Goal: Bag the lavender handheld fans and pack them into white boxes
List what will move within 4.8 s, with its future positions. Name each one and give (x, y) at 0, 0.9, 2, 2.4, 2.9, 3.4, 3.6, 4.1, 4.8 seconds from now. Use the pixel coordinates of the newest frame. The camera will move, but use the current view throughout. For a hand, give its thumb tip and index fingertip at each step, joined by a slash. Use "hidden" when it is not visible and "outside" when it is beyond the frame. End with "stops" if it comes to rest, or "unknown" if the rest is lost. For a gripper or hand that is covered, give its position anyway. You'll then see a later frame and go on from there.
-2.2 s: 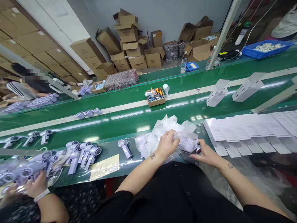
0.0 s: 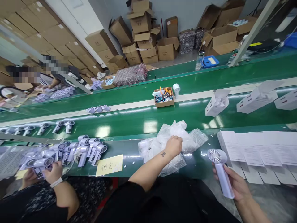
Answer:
lavender handheld fan: (221, 172) (202, 177) (201, 180) (194, 160) (174, 143) (192, 153) (198, 149) (196, 156) (202, 156)
translucent bubble bag: (183, 141) (186, 151) (201, 180) (193, 162) (171, 148) (192, 161) (199, 157) (200, 165) (204, 161)
white product box: (229, 152) (229, 152) (229, 152) (218, 150) (204, 157) (195, 162) (190, 163) (201, 162) (206, 161)
left hand: (181, 144)/(182, 145) (186, 149)/(184, 148) (204, 204)/(210, 174) (186, 157)/(187, 157) (157, 148)/(157, 145) (181, 153)/(181, 152) (187, 146)/(186, 146) (193, 160)/(197, 158) (209, 188)/(206, 178)
right hand: (220, 164)/(217, 161) (199, 171)/(198, 165) (205, 185)/(204, 191) (221, 172)/(212, 169) (213, 157)/(206, 153) (196, 170)/(201, 155) (191, 170)/(198, 155) (198, 170)/(204, 158) (206, 171)/(209, 160)

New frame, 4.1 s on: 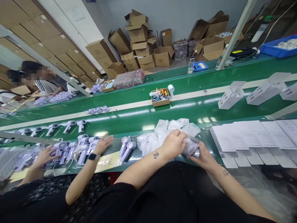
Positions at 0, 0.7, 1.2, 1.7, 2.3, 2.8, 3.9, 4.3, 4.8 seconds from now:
lavender handheld fan: (189, 146) (196, 148) (204, 122) (211, 99) (211, 99) (211, 99) hidden hidden hidden
white product box: (193, 149) (197, 146) (204, 119) (209, 98) stops
lavender handheld fan: (129, 151) (129, 151) (131, 148) (129, 149) (202, 143) (211, 150) (196, 160) (186, 163) (187, 168)
translucent bubble bag: hidden hidden hidden hidden (188, 126) (194, 132) (181, 149) (181, 151) (183, 152)
left hand: (184, 141)/(187, 139) (198, 163)/(196, 157) (128, 151)/(122, 149) (129, 156)/(125, 155) (187, 124)/(187, 129) (194, 134)/(193, 130) (183, 146)/(180, 147) (186, 155)/(185, 152) (185, 147)/(187, 147)
right hand: (190, 155)/(194, 143) (197, 154)/(199, 145) unknown

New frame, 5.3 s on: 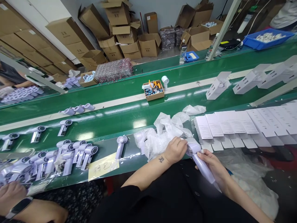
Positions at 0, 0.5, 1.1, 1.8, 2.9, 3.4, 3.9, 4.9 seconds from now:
lavender handheld fan: (200, 159) (202, 163) (196, 155) (169, 137) (203, 137) (194, 139) (191, 139) (222, 86)
translucent bubble bag: (191, 147) (195, 149) (196, 154) (168, 135) (201, 133) (192, 137) (190, 137) (222, 85)
white product box: (203, 130) (203, 130) (203, 130) (203, 129) (203, 140) (195, 140) (195, 137) (230, 72)
translucent bubble bag: (194, 110) (194, 110) (194, 110) (194, 110) (194, 110) (194, 110) (194, 110) (213, 92)
left hand: (186, 146)/(188, 144) (191, 154)/(191, 152) (193, 149)/(193, 148) (164, 132)/(163, 128) (199, 143)/(202, 134) (191, 138)/(187, 133) (194, 152)/(191, 145) (200, 100)/(201, 97)
right hand: (198, 153)/(200, 153) (198, 152)/(201, 152) (203, 155)/(206, 159) (200, 140)/(199, 142) (194, 147)/(197, 135) (190, 148)/(192, 138) (190, 147)/(192, 136) (220, 90)/(225, 81)

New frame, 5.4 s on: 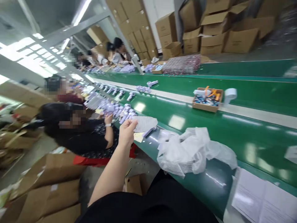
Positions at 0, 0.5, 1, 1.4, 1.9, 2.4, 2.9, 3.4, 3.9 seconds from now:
lavender handheld fan: (149, 131) (147, 131) (143, 149) (153, 171) (163, 188) (179, 199) (176, 200) (178, 217) (180, 208)
translucent bubble bag: (144, 125) (127, 151) (136, 142) (150, 156) (162, 167) (164, 177) (173, 176) (191, 176) (184, 200)
left hand: (138, 122)/(135, 125) (124, 149)/(126, 151) (135, 138)/(137, 139) (149, 151)/(152, 153) (164, 163)/(166, 166) (170, 183)/(171, 184) (175, 173)/(177, 175) (173, 200)/(175, 198) (188, 194)/(189, 195)

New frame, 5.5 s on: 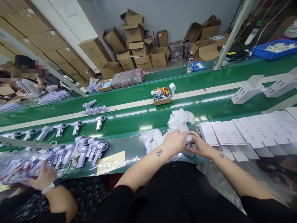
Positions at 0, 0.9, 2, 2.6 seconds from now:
lavender handheld fan: (188, 140) (219, 94) (221, 86) (221, 86)
translucent bubble bag: (187, 138) (219, 94) hidden hidden
white product box: (191, 143) (216, 94) (223, 91) (223, 91)
bunch of translucent bubble bags: (180, 119) (185, 114) (203, 119) (201, 120)
left hand: (184, 141)/(184, 137) (193, 113)/(189, 112) (186, 121)/(184, 120) (194, 126)/(195, 125)
right hand: (189, 150)/(187, 139) (217, 101)/(222, 94) (207, 107)/(206, 107) (206, 111)/(203, 113)

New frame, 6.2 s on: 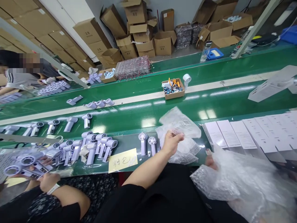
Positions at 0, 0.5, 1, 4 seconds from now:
translucent bubble bag: (181, 124) (214, 167) hidden hidden
left hand: (183, 134)/(180, 131) (195, 170)/(195, 169) (176, 144)/(181, 142) unknown

